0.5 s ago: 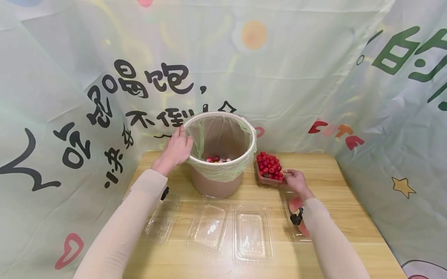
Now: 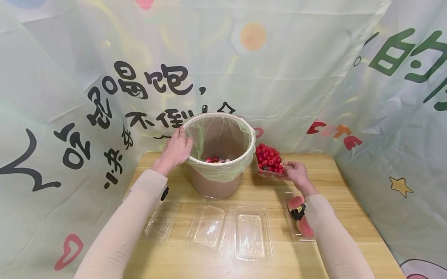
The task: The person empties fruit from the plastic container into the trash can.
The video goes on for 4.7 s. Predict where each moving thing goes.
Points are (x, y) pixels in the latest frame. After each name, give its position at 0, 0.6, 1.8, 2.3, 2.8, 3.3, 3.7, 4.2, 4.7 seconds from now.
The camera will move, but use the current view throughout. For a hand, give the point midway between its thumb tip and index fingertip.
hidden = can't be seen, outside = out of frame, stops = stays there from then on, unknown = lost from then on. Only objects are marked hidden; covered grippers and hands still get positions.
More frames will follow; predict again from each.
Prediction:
clear plastic container: (269, 164) (269, 150) (274, 135) (269, 123) (251, 114) (236, 110) (233, 110) (227, 112) (224, 114)
pile of small red fruit: (269, 159) (268, 146) (274, 132) (269, 120) (251, 112) (236, 109) (232, 109) (228, 112) (224, 120)
right hand: (290, 166) (287, 153) (294, 138) (291, 127) (274, 120) (259, 117) (255, 114) (252, 114) (249, 114)

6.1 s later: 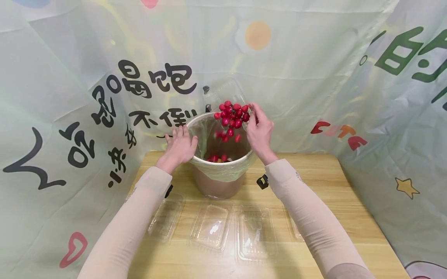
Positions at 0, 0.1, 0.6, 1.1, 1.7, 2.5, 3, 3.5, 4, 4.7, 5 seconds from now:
clear plastic container: (228, 105) (227, 104) (228, 102) (227, 103) (226, 104) (223, 104) (223, 106) (226, 104) (229, 103) (244, 100) (252, 101)
pile of small red fruit: (232, 117) (233, 118) (232, 115) (232, 114) (231, 113) (217, 157) stops
right hand: (255, 107) (255, 106) (256, 107) (254, 106) (253, 107) (251, 106) (252, 106) (253, 106) (254, 107) (270, 109) (275, 110)

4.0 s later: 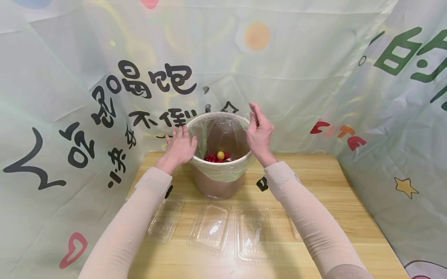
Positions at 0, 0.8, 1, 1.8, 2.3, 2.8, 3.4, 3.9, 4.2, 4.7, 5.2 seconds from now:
clear plastic container: (229, 103) (244, 100) (251, 101) (267, 109) (270, 113) (273, 120) (274, 133) (275, 145) (275, 151) (272, 164) (270, 171)
right hand: (254, 107) (270, 109) (275, 110) (288, 120) (293, 125) (298, 130) (296, 142) (294, 153) (295, 158) (294, 166) (295, 172)

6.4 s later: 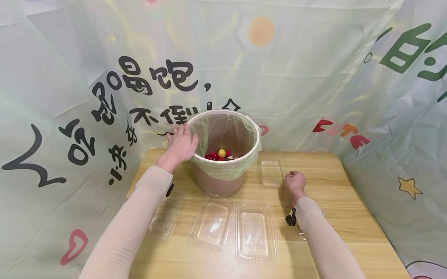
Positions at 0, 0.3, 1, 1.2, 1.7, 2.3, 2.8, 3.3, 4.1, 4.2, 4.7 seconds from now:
clear plastic container: (298, 221) (298, 221) (298, 221) (298, 221) (298, 221) (298, 221) (305, 216) (304, 215) (305, 210) (305, 209) (305, 196)
pink peach: (300, 206) (300, 206) (300, 206) (300, 206) (300, 206) (300, 206) (302, 205) (302, 204) (305, 199) (305, 199) (306, 184)
pink peach: (306, 226) (306, 226) (306, 226) (306, 226) (306, 226) (306, 226) (311, 225) (307, 223) (307, 216) (307, 214) (305, 201)

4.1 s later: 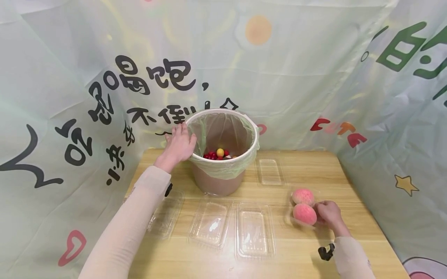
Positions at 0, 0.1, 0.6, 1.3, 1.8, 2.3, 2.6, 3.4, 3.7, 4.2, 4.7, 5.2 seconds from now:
clear plastic container: (303, 208) (303, 207) (302, 193) (296, 163) (290, 143) (277, 127) (266, 123) (242, 111) (236, 113) (232, 117) stops
pink peach: (303, 198) (303, 197) (304, 182) (296, 151) (290, 130) (279, 115) (268, 111) (245, 100) (239, 101) (234, 105) (228, 108) (226, 112)
pink peach: (305, 214) (305, 212) (303, 198) (297, 168) (291, 149) (279, 134) (269, 131) (242, 122) (235, 124) (233, 128) stops
right hand: (321, 208) (321, 206) (322, 192) (313, 161) (309, 142) (296, 125) (287, 121) (266, 110) (259, 109) (256, 111) (252, 106) (249, 105)

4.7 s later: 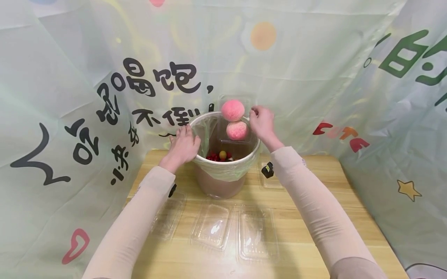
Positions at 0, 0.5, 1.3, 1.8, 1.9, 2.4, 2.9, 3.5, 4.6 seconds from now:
clear plastic container: (235, 120) (235, 120) (239, 114) (239, 113) (239, 113) (251, 110) (277, 112) (291, 133) (299, 196)
pink peach: (233, 111) (230, 114) (210, 157) stops
pink peach: (237, 130) (236, 131) (225, 152) stops
right hand: (256, 109) (253, 108) (259, 104) (259, 105) (259, 106) (270, 110) (290, 114) (309, 132) (312, 192)

